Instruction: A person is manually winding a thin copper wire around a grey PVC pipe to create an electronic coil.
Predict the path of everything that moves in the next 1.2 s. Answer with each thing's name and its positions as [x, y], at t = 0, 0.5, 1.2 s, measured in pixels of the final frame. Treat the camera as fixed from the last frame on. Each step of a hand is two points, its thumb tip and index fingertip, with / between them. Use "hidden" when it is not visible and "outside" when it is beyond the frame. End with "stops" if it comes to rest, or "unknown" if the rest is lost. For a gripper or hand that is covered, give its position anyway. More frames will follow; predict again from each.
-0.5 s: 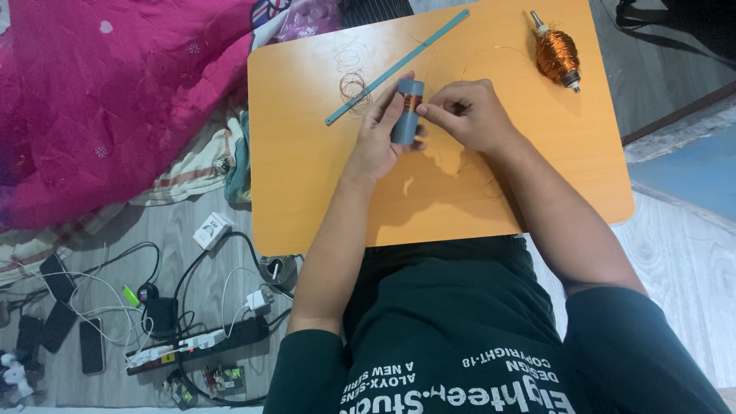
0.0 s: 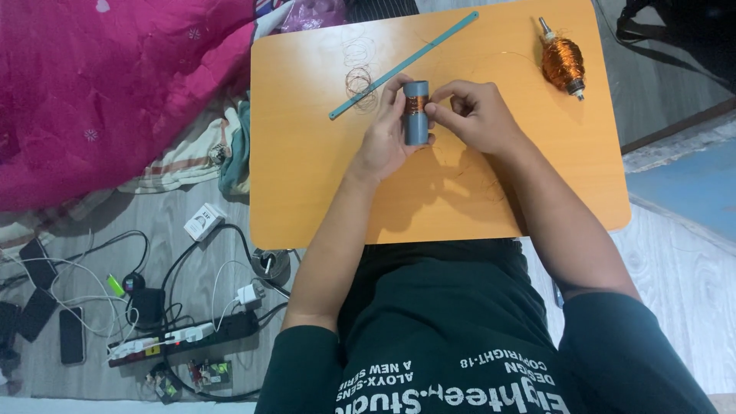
right hand: [428, 107]/[430, 108] [428, 104]/[432, 111] [437, 105]/[430, 124]

